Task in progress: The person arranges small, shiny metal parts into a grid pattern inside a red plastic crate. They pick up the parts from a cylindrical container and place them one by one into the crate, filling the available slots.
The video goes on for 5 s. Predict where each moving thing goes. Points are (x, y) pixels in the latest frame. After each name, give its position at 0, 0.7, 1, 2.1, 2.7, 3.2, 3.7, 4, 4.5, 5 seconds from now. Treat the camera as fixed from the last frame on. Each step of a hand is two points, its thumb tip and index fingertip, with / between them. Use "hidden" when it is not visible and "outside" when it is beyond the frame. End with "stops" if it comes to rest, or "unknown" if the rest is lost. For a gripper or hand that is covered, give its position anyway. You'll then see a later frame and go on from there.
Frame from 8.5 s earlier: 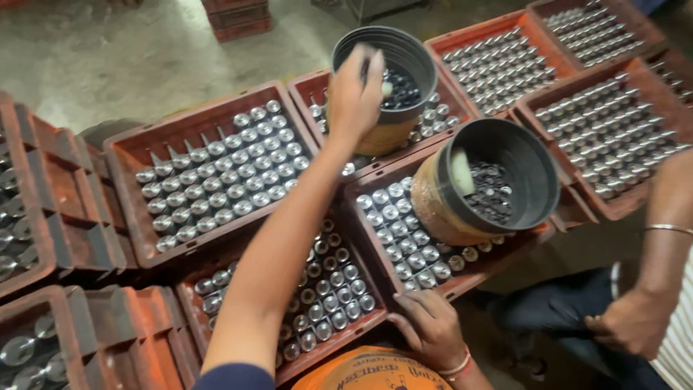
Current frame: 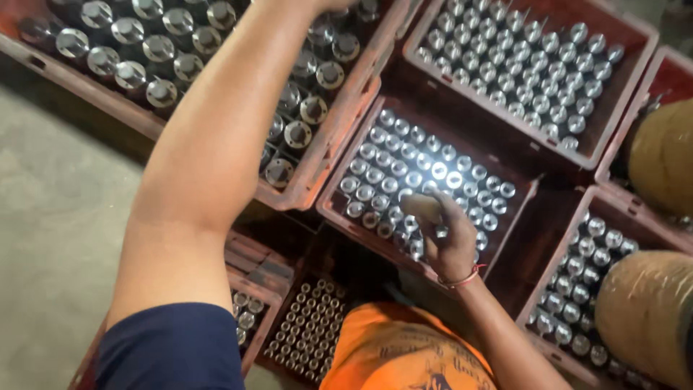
pale plastic rod: (420, 206) (434, 227) (441, 211) (483, 158) (494, 197) (454, 221) (428, 253) (441, 266) (491, 242) (496, 200)
right hand: (416, 229)/(418, 202) (430, 246)/(433, 217) (438, 221)/(457, 189) (471, 166)/(500, 145) (481, 198)/(507, 179) (453, 230)/(482, 210) (437, 265)/(454, 243) (446, 273)/(470, 266) (468, 243)/(493, 228) (487, 204)/(517, 189)

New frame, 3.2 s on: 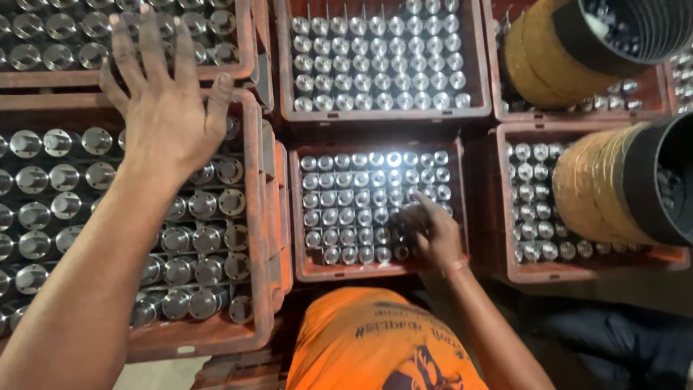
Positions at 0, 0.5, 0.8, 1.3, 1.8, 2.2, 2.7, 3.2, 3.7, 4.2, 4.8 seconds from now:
pale plastic rod: (412, 214) (407, 253) (424, 254) (451, 210) (433, 175) (448, 151) (457, 153) (443, 192) (470, 228) (449, 245) (450, 228)
left hand: (227, 81)/(181, 26) (227, 82)/(180, 25) (231, 81)/(181, 24) (231, 80)/(185, 26) (237, 85)/(183, 26) (240, 85)/(183, 27) (244, 90)/(185, 30) (251, 97)/(183, 28) stops
right hand: (416, 221)/(427, 193) (421, 256)/(422, 234) (433, 257)/(447, 240) (435, 221)/(446, 199) (429, 181)/(444, 157) (432, 153)/(451, 131) (453, 161)/(471, 135) (447, 196)/(465, 170) (455, 229)/(475, 210) (453, 252)/(472, 236) (453, 231)/(474, 216)

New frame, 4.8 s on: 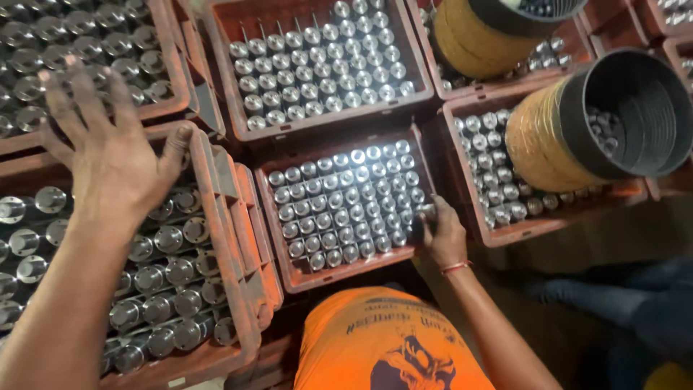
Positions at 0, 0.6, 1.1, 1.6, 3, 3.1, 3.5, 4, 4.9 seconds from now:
pale plastic rod: (427, 211) (414, 167) (419, 136) (436, 198) (586, 133) stops
left hand: (191, 127)/(109, 68) (195, 125)/(114, 70) (197, 128)/(116, 75) (182, 143)/(113, 79) (337, 210)/(320, 198) (339, 204)/(323, 190) (334, 200)/(324, 195) (296, 201)/(313, 193) (340, 209)/(333, 201)
right hand: (427, 213)/(444, 194) (418, 176)/(428, 145) (414, 137)/(429, 114) (431, 213)/(451, 202) (414, 194)/(409, 186) (390, 181)/(390, 179) (390, 186)/(393, 185) (431, 165)/(423, 166) (390, 183)/(385, 177)

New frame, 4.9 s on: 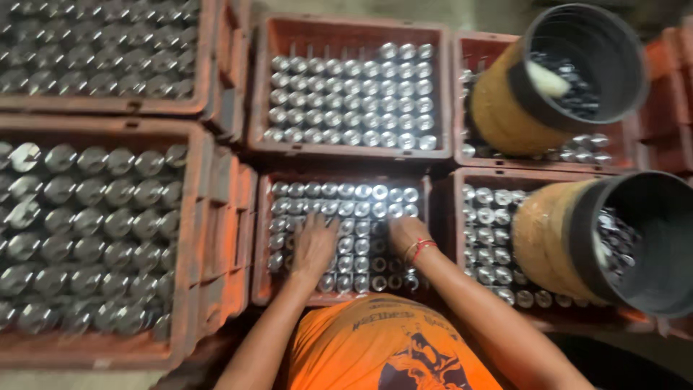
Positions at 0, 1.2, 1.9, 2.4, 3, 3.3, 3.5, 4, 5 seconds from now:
left hand: (337, 235)/(332, 225) (303, 203)/(322, 198) (349, 232)/(347, 212) (344, 212)/(340, 201) (346, 199)/(329, 183) (354, 215)/(351, 199) (352, 214)/(335, 197) (352, 213)/(343, 198) (328, 192)/(315, 184)
right hand: (394, 224)/(391, 217) (355, 218)/(361, 213) (386, 194)/(387, 195) (403, 171)/(388, 179) (374, 204)/(382, 197) (367, 202)/(371, 203) (367, 192)/(376, 184) (368, 195)/(381, 175) (357, 185)/(376, 184)

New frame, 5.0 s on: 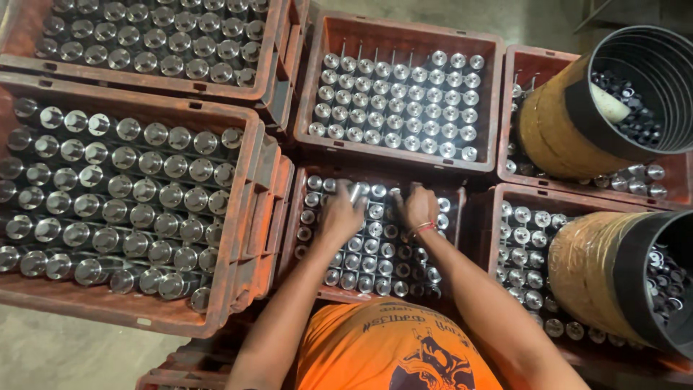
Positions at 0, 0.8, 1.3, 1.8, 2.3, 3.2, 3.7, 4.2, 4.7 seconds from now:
shiny metal cylinder: hidden hidden hidden (385, 187) (393, 224) hidden hidden hidden hidden
left hand: (360, 193)/(348, 184) (363, 215)/(359, 199) (369, 192)/(356, 183) (368, 190)/(359, 182) (352, 182)/(337, 171) (336, 189)/(326, 178) (335, 190)/(324, 178) (343, 182)/(321, 168) (334, 190)/(327, 175)
right hand: (389, 190)/(408, 192) (401, 205)/(416, 186) (374, 190)/(388, 186) (392, 182)/(401, 179) (392, 205)/(394, 197) (391, 208)/(400, 184) (425, 194)/(429, 197) (434, 195)/(434, 200) (437, 207)/(444, 199)

